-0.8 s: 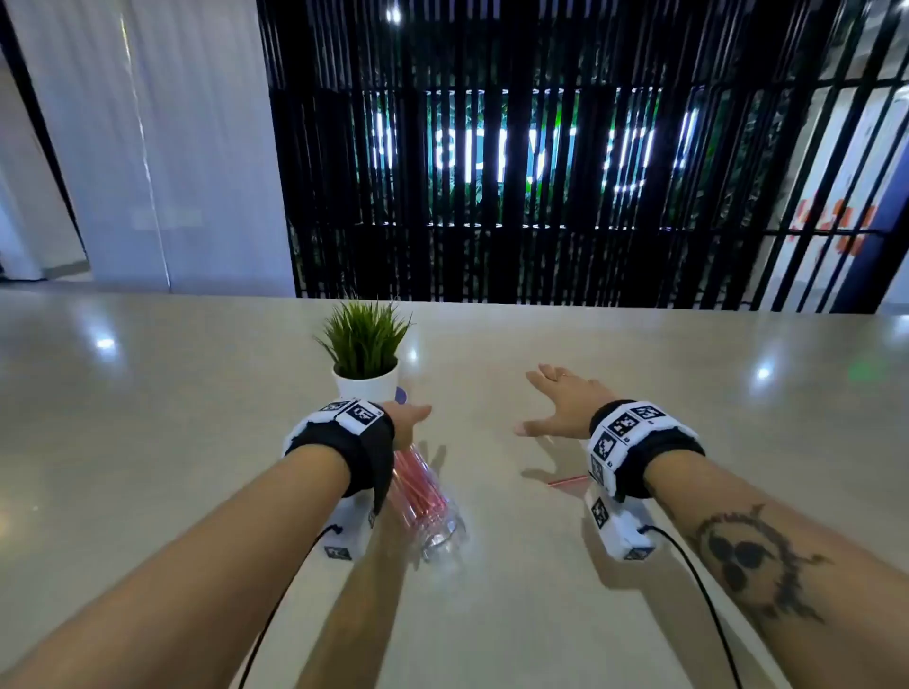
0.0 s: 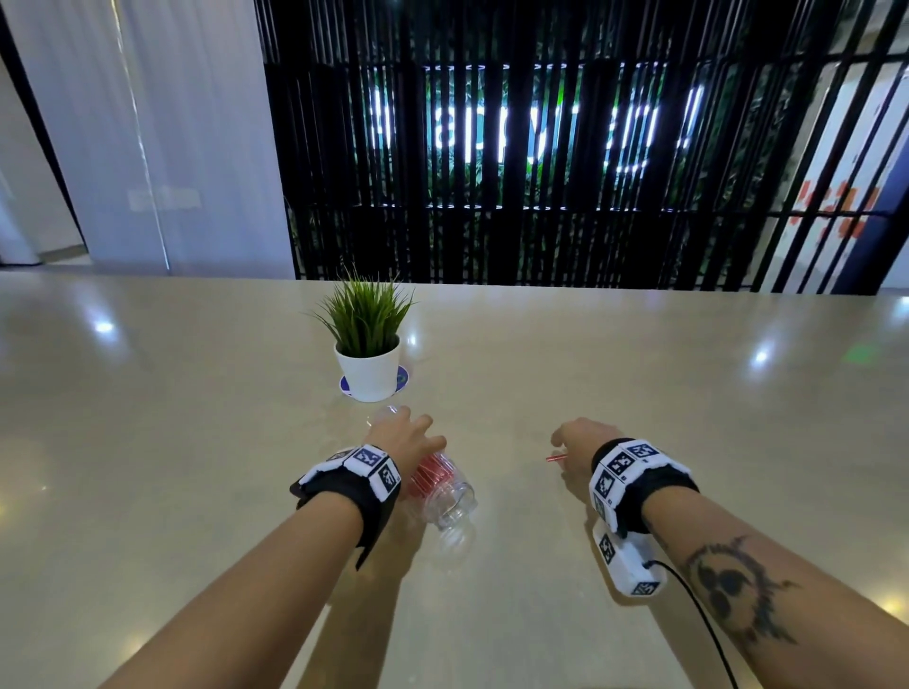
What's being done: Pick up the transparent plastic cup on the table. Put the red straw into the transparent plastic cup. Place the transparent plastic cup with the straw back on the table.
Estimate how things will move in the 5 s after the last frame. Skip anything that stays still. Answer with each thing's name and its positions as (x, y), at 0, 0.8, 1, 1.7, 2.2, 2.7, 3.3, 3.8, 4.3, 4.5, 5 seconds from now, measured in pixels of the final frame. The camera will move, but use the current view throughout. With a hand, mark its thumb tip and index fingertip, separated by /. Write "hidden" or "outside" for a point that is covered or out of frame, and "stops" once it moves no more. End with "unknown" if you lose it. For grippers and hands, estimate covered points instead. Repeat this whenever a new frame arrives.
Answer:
transparent plastic cup of red straws: (428, 476) (453, 433) (462, 417) (470, 411) (485, 397) (484, 393) (506, 381) (475, 322) (468, 343) (465, 352) (463, 351)
red straw: (561, 457) (558, 462) (560, 455) (602, 291) (525, 308) hidden hidden hidden hidden hidden hidden
left hand: (401, 490)/(430, 452) (455, 462)/(451, 412) (466, 442)/(455, 397) (493, 412)/(458, 389) (509, 394)/(470, 373) (507, 390)/(467, 372) (528, 372)/(489, 370) (467, 333)/(454, 313) (444, 371)/(452, 335) (447, 370)/(449, 338) (440, 362)/(413, 333)
right hand: (574, 466)/(564, 447) (574, 452)/(573, 457) (579, 456)/(578, 456) (620, 273)/(613, 277) (532, 286)/(531, 293) (517, 295)/(516, 292) (485, 391)/(522, 354) (461, 343)/(487, 311) (466, 365)/(481, 335) (462, 373)/(479, 342) (467, 357)/(507, 317)

